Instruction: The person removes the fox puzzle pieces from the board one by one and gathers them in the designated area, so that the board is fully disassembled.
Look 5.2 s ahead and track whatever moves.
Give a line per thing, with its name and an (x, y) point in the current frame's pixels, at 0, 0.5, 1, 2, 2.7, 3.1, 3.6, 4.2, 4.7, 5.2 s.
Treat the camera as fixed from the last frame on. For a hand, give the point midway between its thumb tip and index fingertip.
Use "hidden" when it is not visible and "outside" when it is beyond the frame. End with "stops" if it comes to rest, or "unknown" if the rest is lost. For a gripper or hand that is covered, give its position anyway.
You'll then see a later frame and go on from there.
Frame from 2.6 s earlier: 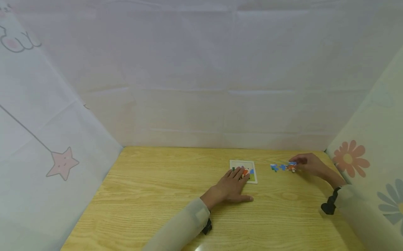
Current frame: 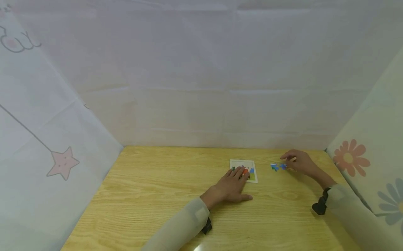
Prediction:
left hand: (246, 184) (244, 185) (242, 189) (238, 193) unknown
right hand: (278, 161) (261, 162) (250, 163) (234, 164) (232, 166) stops

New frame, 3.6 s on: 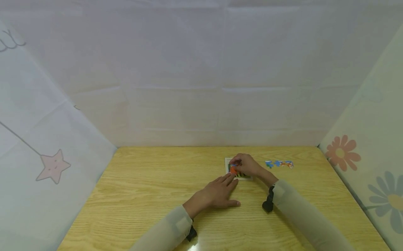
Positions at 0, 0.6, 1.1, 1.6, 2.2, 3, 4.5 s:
dark green and orange edge puzzle piece: (232, 169) (233, 169) (232, 168) (233, 168) (239, 166) (250, 168) (270, 171)
right hand: (226, 166) (226, 166) (225, 166) (227, 165) (233, 164) (244, 167) (265, 171)

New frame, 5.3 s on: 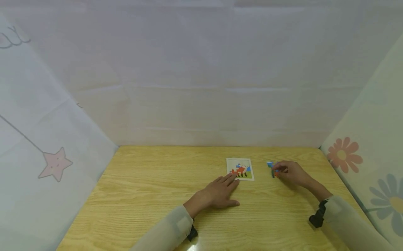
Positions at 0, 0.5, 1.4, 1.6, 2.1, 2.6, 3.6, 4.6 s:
right hand: (269, 173) (270, 173) (257, 168) (252, 167) (241, 165) (237, 165) stops

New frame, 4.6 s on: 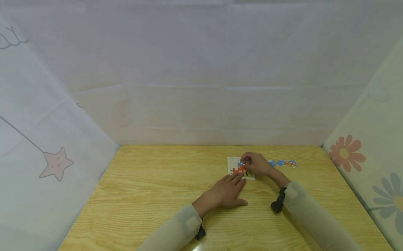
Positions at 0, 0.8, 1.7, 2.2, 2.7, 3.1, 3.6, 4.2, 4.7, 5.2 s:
blue and orange center puzzle piece: (241, 167) (241, 165) (242, 165) (244, 164) (248, 165) (254, 165) (262, 167) (271, 168) (279, 169) (286, 171)
right hand: (237, 164) (237, 163) (238, 161) (239, 161) (245, 161) (250, 161) (258, 163) (267, 164) (275, 165) (281, 166)

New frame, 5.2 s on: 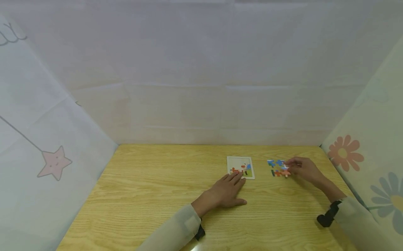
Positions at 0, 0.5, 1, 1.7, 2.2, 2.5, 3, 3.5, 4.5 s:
right hand: (281, 166) (282, 169) (282, 170) (275, 165) (258, 162) (251, 161) (244, 163) (242, 165) (242, 166)

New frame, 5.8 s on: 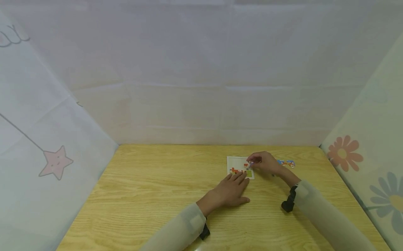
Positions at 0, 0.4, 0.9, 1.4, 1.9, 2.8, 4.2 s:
white, orange and blue edge puzzle piece: (249, 165) (253, 165) (262, 165) (272, 166) (284, 169) (296, 172) (296, 174)
right hand: (243, 164) (248, 164) (256, 164) (266, 165) (277, 167) (291, 170) (286, 167)

